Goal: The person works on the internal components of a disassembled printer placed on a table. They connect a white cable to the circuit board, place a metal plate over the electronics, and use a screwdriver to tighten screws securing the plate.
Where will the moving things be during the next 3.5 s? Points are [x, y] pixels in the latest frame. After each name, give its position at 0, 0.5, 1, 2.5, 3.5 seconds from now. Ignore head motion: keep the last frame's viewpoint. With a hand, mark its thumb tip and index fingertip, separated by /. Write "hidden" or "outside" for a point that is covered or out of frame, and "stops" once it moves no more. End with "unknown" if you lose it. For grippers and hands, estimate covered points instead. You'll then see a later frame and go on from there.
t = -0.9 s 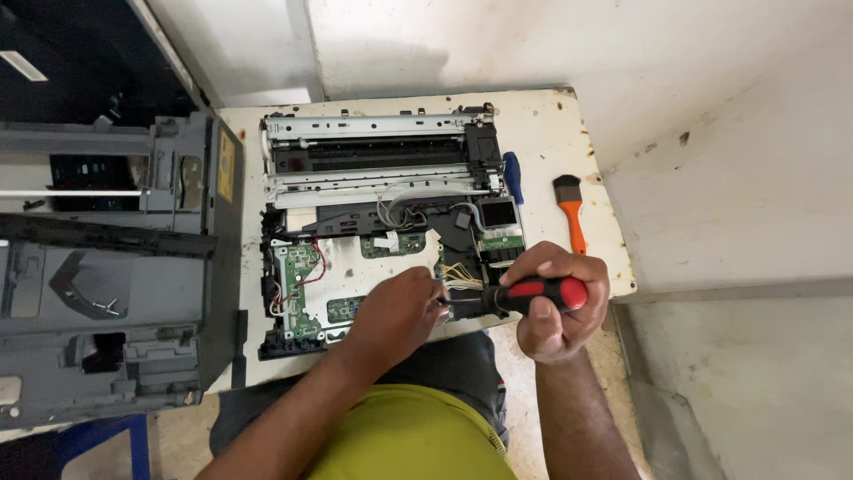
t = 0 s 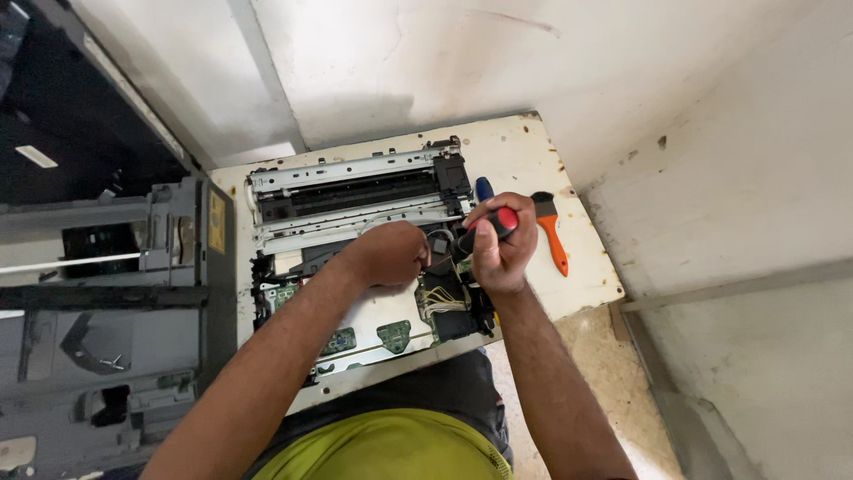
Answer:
red and black screwdriver: [485, 229] [474, 223] [433, 215] [456, 223] [459, 214]
left hand: [418, 263]/[414, 271] [418, 264]/[414, 273] [417, 257]/[415, 237] [449, 260]/[442, 236] [451, 260]/[440, 238]
right hand: [487, 221]/[491, 212] [469, 214]/[474, 204] [425, 223]/[426, 181] [452, 235]/[452, 214] [422, 233]/[464, 218]

